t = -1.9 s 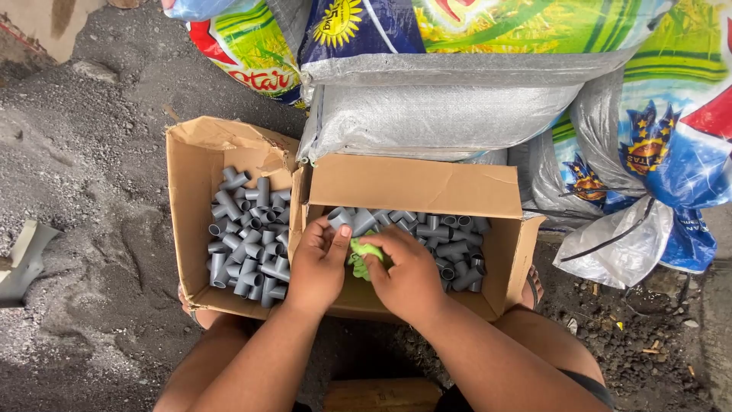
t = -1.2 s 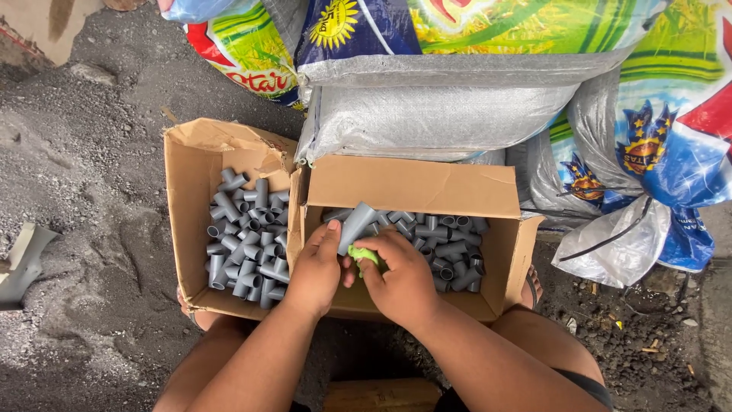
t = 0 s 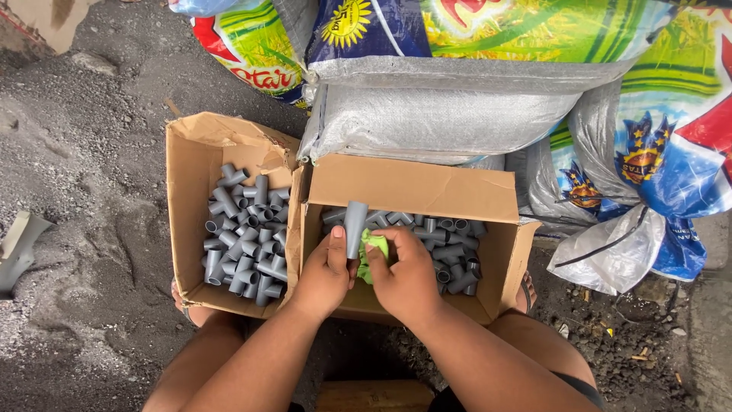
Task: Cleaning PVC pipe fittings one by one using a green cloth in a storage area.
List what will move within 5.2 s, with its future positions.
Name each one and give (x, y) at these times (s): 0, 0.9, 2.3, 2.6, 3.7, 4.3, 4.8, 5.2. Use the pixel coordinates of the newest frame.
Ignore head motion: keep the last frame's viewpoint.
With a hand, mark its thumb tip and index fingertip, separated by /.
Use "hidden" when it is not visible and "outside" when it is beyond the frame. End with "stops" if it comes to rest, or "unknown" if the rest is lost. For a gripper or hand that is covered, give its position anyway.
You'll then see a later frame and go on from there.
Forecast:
green cloth: (371, 252) (363, 252) (442, 243) (553, 262) (525, 278) (491, 271) (435, 259) (409, 257)
gray PVC tee fitting: (355, 228) (342, 245) hidden hidden hidden (398, 252) (353, 241) (341, 231)
left hand: (334, 227)/(355, 267) (329, 247)/(345, 274) (350, 282)/(344, 272) (384, 291)/(374, 279) (415, 286)/(408, 279) (399, 261)/(382, 262) (353, 244)/(338, 227) (325, 212)/(327, 217)
right hand: (374, 247)/(376, 235) (369, 241)/(367, 229) (500, 213)/(511, 206) (621, 246)/(633, 232) (557, 269)/(561, 256) (509, 253)/(500, 232) (429, 250)/(425, 234) (392, 241)/(385, 224)

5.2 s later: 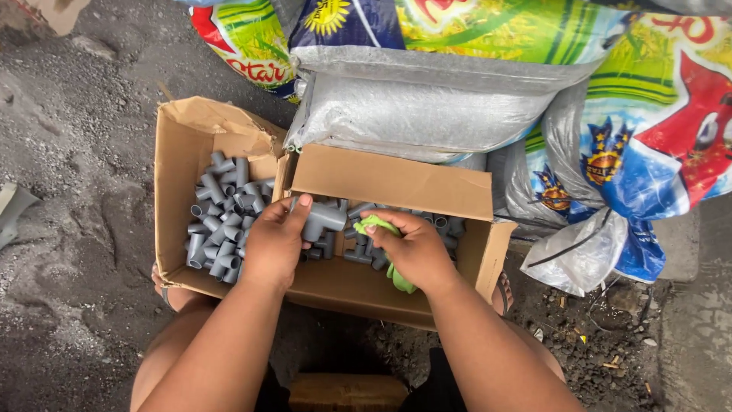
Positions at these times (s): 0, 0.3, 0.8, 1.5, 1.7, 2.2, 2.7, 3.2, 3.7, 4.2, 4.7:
green cloth: (384, 243) (358, 232) (360, 233) (370, 227) (369, 227) (368, 231) (364, 228) (358, 223) (347, 226) (343, 233) (335, 239)
gray PVC tee fitting: (321, 216) (328, 223) (333, 232) (327, 238) (331, 243) (335, 252) (325, 245) (305, 247) (304, 237) (315, 240) (321, 237)
left hand: (307, 196)/(309, 203) (326, 187)/(330, 193) (351, 217)/(341, 209) (346, 238)/(342, 213) (350, 244)/(348, 217) (353, 254)/(360, 224) (342, 242)/(345, 211) (326, 251)/(329, 215) (327, 233)/(328, 206) (316, 218)/(330, 205) (317, 202)/(327, 205)
right hand: (369, 226)/(364, 210) (358, 215)/(346, 205) (353, 231)/(354, 211) (381, 206)/(379, 203) (376, 211)/(385, 206) (368, 215)/(383, 216) (360, 224)/(375, 201) (379, 205)/(369, 190) (352, 212)/(351, 222) (341, 220)/(341, 224) (343, 230)/(330, 211)

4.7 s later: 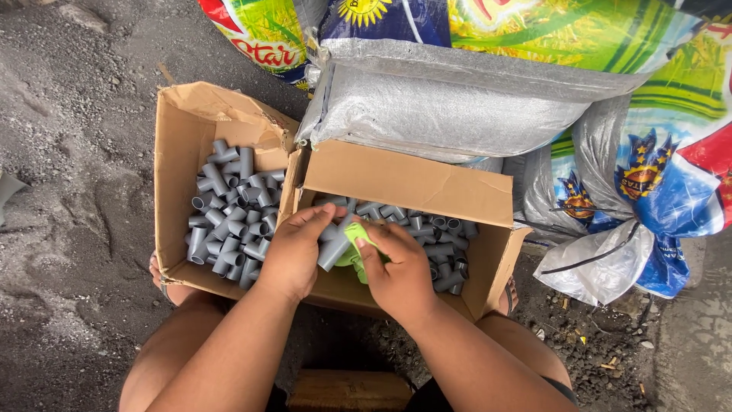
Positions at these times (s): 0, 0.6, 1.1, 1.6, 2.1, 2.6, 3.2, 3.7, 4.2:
green cloth: (356, 248) (347, 265) (365, 257) (371, 241) (352, 252) (360, 245) (348, 260) (348, 255) (356, 248)
gray PVC tee fitting: (336, 241) (348, 236) (341, 250) (352, 232) (345, 221) (341, 229) (350, 227) (338, 226) (341, 230)
left hand: (334, 205)/(344, 207) (335, 204)/(349, 216) (349, 215)/(353, 218) (347, 213)/(356, 229) (328, 208)/(331, 234) (328, 210)/(345, 220) (324, 208)/(342, 227) (322, 207)/(340, 223) (326, 212)/(334, 234)
right hand: (364, 238)/(352, 218) (342, 270)/(337, 256) (357, 239)/(363, 232) (374, 217)/(368, 225) (348, 256)/(346, 245) (363, 233)/(362, 219) (333, 260)/(330, 248) (341, 244)/(338, 234) (362, 233)/(362, 221)

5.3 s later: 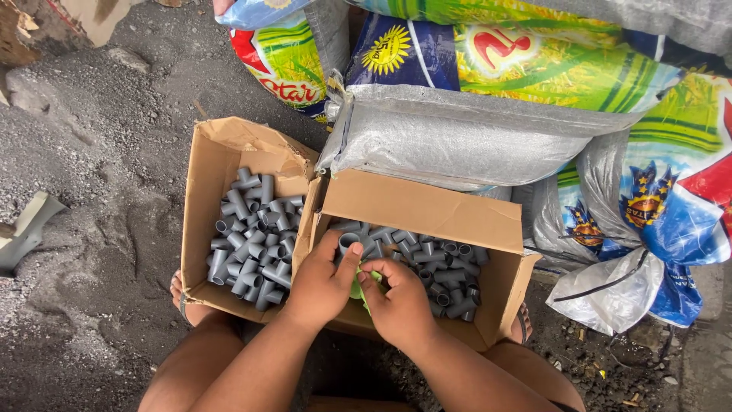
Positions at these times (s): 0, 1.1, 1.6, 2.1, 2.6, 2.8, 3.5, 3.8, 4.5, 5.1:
green cloth: (363, 284) (366, 277) (359, 284) (355, 302) (356, 297) (369, 275) (360, 286) (355, 292) (360, 276) (353, 291)
left hand: (356, 246)/(349, 251) (349, 238)/(344, 258) (352, 241)/(349, 256) (352, 240)/(344, 267) (348, 240)/(349, 260) (346, 240)/(350, 256) (350, 240)/(344, 261) (352, 243)/(350, 260) (349, 242)/(353, 250) (363, 251)/(355, 260)
right hand: (363, 275)/(359, 274) (377, 262)/(379, 257) (360, 281)/(357, 278) (352, 291)/(351, 285) (354, 289)/(353, 285) (374, 264)/(373, 259) (360, 274)/(358, 268) (354, 283)/(353, 280) (366, 271)/(364, 270) (357, 284)/(354, 284)

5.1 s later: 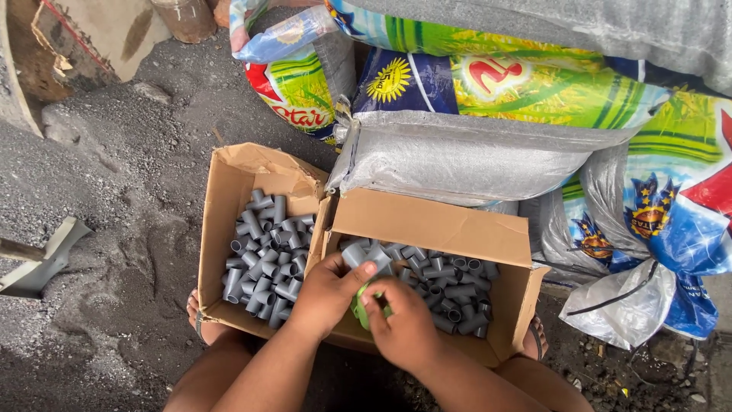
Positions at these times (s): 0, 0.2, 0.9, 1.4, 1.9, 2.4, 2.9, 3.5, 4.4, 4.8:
green cloth: (365, 306) (380, 285) (369, 296) (378, 287) (376, 288) (373, 291) (369, 303) (371, 286) (367, 295) (374, 287)
gray PVC tee fitting: (367, 259) (367, 269) (367, 261) (365, 268) (363, 268) (361, 267) (363, 272) (352, 267) stops
left hand: (373, 266)/(365, 275) (365, 260)/(365, 251) (363, 260)/(370, 272) (362, 266)/(368, 267) (358, 267)/(364, 262) (367, 275)/(367, 257) (368, 283)/(365, 257) (358, 266)/(338, 281) (355, 271)/(350, 275) (363, 274)/(361, 253)
right hand: (368, 299)/(365, 299) (379, 283)/(380, 283) (375, 288)/(374, 287) (383, 275)/(383, 273) (376, 284)/(377, 275) (374, 283)/(378, 266) (382, 282)/(376, 260) (375, 278)/(375, 261) (374, 281)/(370, 282) (385, 277)/(381, 263)

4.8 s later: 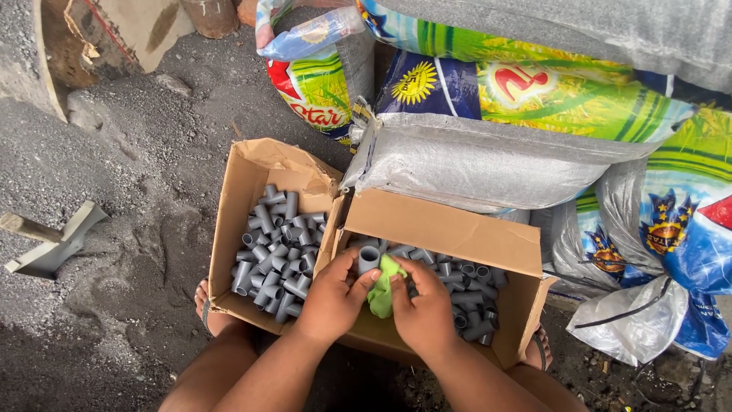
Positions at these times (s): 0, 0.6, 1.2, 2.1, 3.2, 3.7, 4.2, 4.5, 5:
green cloth: (384, 286) (372, 294) (371, 292) (386, 292) (377, 279) (369, 282) (376, 291) (374, 290) (368, 297)
gray PVC tee fitting: (368, 262) (366, 261) (363, 281) (369, 272) (366, 260) (364, 252) (366, 259) (360, 283) (360, 287)
left hand: (374, 273)/(372, 252) (367, 266)/(362, 246) (358, 259)/(367, 285) (365, 262)/(360, 253) (365, 263)/(376, 258) (356, 263)/(357, 255) (364, 268)/(365, 245) (366, 261)/(363, 274) (353, 259)/(361, 269)
right hand: (395, 277)/(392, 263) (372, 296)/(370, 302) (376, 286)/(373, 267) (386, 272)/(386, 287) (381, 283)/(378, 262) (369, 294)/(363, 273) (382, 278)/(379, 255) (376, 290)/(369, 279) (372, 292)/(363, 286)

